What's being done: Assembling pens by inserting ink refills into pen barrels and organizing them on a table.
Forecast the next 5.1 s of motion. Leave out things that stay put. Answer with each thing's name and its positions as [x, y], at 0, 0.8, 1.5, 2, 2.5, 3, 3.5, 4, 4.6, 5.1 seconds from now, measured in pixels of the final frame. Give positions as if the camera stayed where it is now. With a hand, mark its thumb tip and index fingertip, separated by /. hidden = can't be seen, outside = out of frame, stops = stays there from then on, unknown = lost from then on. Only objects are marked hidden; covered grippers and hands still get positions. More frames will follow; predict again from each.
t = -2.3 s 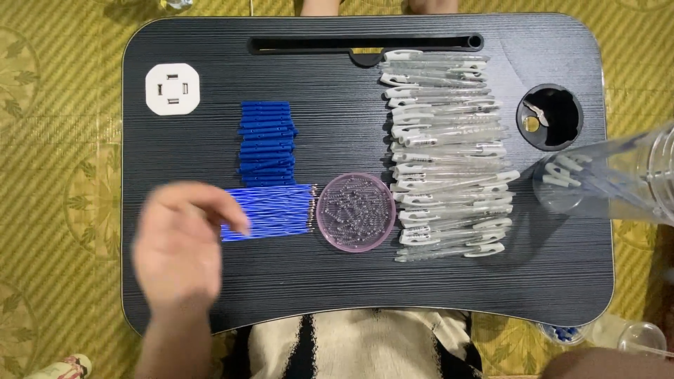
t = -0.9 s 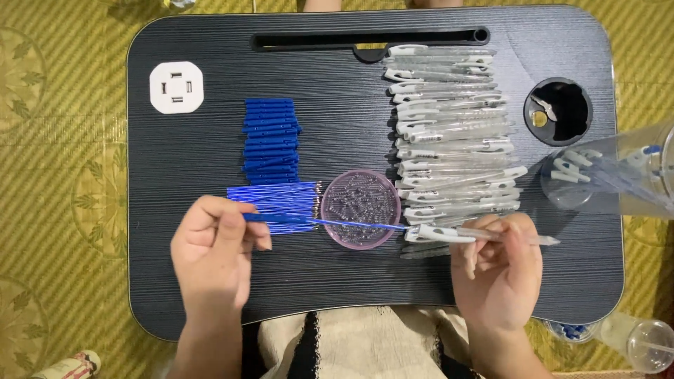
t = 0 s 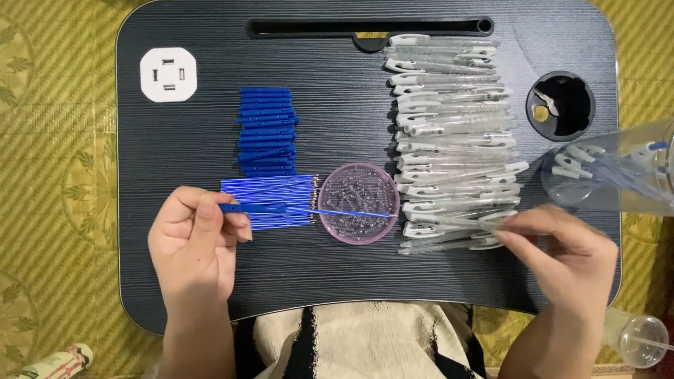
dark blue pen plunger: [252, 208] [213, 198] [193, 204] [197, 208] [190, 210] [266, 158] stops
blue ink refill: [340, 213] [276, 194] [270, 194] [271, 196] [279, 204] stops
left hand: [209, 203]/[221, 202] [177, 195]/[182, 195] [164, 213]/[159, 200] [171, 221]/[163, 204] [166, 220]/[151, 203] [249, 172]/[244, 162] [238, 164]/[234, 158] [265, 174]/[264, 158] [283, 206]/[275, 203] [279, 205]/[270, 197]
right hand: [499, 238]/[511, 225] [496, 227]/[508, 212] [495, 231]/[508, 220] [494, 232]/[507, 218] [492, 234]/[503, 220] stops

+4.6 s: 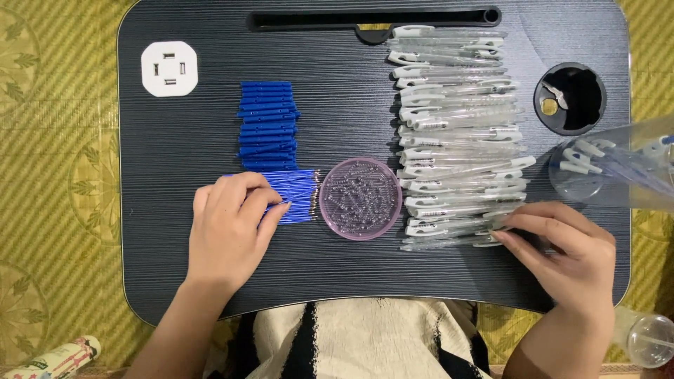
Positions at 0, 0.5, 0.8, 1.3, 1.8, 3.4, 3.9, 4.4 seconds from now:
left hand: [284, 204]/[276, 201] [280, 204]/[272, 196] [279, 219]/[273, 205] [261, 219]/[260, 208] [265, 226]/[268, 210] [220, 198]/[222, 157] [199, 195]/[204, 154] [381, 290]/[411, 268]
right hand: [496, 236]/[509, 222] [496, 237]/[509, 223] [497, 238]/[509, 224] [499, 239]/[510, 224] [500, 239]/[512, 225] outside/[658, 307] unknown

